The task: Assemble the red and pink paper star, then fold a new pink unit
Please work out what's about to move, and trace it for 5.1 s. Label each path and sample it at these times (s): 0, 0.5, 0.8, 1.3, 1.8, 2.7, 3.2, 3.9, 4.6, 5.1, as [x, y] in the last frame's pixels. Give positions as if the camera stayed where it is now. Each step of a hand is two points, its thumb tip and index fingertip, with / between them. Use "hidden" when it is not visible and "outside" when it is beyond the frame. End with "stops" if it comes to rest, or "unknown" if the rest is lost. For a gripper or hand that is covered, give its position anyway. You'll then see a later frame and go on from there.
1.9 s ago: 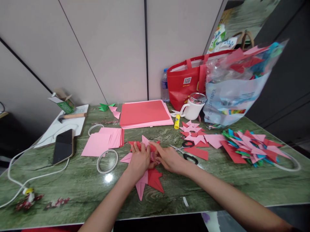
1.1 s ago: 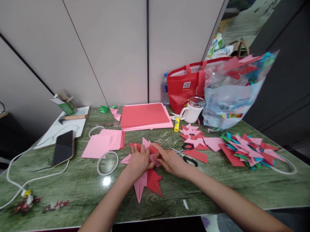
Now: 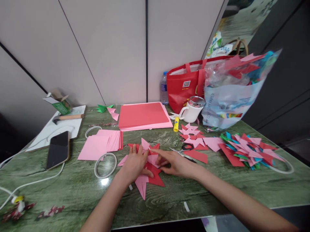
left hand: [152, 179]/[147, 154] [152, 182]/[147, 154] [154, 174]/[147, 154] [156, 168]/[147, 153] [153, 174]/[148, 154] [138, 162]/[146, 155] [141, 155]/[145, 155] [141, 159]/[146, 154] [152, 171]/[147, 154] [151, 170]/[148, 155]

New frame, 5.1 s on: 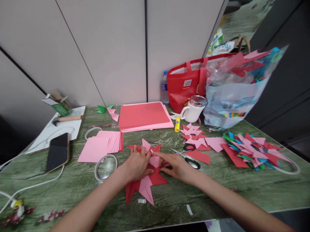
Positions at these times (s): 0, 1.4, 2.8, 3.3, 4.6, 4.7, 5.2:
small strip of white tape: hidden [153, 160] [156, 158] [155, 149] [156, 151] stops
right hand: [162, 169]/[152, 153] [171, 176]/[153, 165] [173, 177]/[155, 163] [163, 172]/[156, 152] [160, 170]/[158, 154] stops

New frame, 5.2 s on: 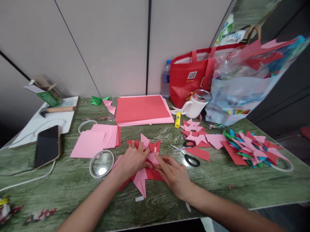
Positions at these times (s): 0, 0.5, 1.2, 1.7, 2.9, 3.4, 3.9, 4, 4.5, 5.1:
small strip of white tape: [155, 150] [153, 146] [149, 144] [149, 144] [135, 139] stops
left hand: [150, 166]/[146, 153] [150, 167]/[147, 151] [145, 170]/[144, 153] [147, 159]/[144, 145] [134, 186]/[136, 175] [134, 185]/[136, 170] stops
right hand: [159, 168]/[157, 153] [157, 167]/[152, 149] [155, 164]/[148, 147] [156, 164]/[149, 146] [138, 165]/[133, 143] stops

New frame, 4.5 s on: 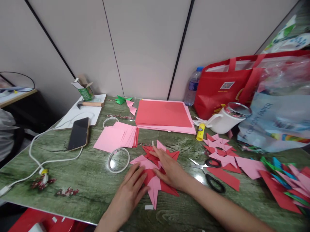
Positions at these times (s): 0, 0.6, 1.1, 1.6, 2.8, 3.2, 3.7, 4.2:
left hand: [148, 188]/[149, 175] [149, 188]/[150, 173] [147, 185]/[147, 168] [146, 183]/[141, 161] [151, 183]/[150, 165] [150, 179]/[147, 164] [152, 183]/[148, 164] [143, 163]/[144, 170]

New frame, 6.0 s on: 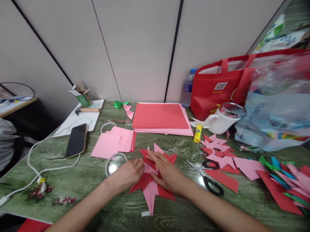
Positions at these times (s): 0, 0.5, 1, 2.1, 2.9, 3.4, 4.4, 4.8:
left hand: [140, 171]/[141, 171] [130, 166]/[131, 172] [139, 183]/[147, 170] [138, 180]/[145, 167] [137, 180]/[147, 165] [139, 179]/[147, 165] [141, 179]/[146, 166] [142, 180]/[147, 167]

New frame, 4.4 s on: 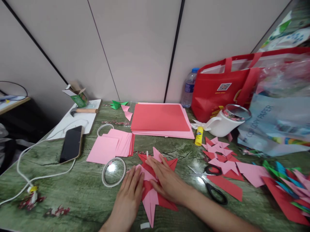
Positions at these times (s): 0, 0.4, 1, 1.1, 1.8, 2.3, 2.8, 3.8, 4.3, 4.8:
small strip of white tape: [147, 153] [149, 152] [149, 154] [148, 154] [154, 147] [153, 146] [154, 146] [148, 146] stops
left hand: [140, 187]/[146, 173] [141, 188]/[146, 173] [144, 186]/[145, 173] [144, 187]/[146, 174] [141, 172]/[150, 158] [145, 170]/[152, 158] [146, 167]/[150, 158] [146, 168]/[151, 166] [144, 172]/[154, 166] [146, 172]/[152, 171]
right hand: [152, 180]/[144, 160] [152, 181]/[148, 156] [153, 181]/[148, 157] [153, 181]/[147, 158] [154, 180]/[154, 153] [154, 180]/[154, 151] [153, 180]/[154, 151] [161, 158]/[156, 149] [156, 164]/[146, 147] [155, 165]/[149, 147]

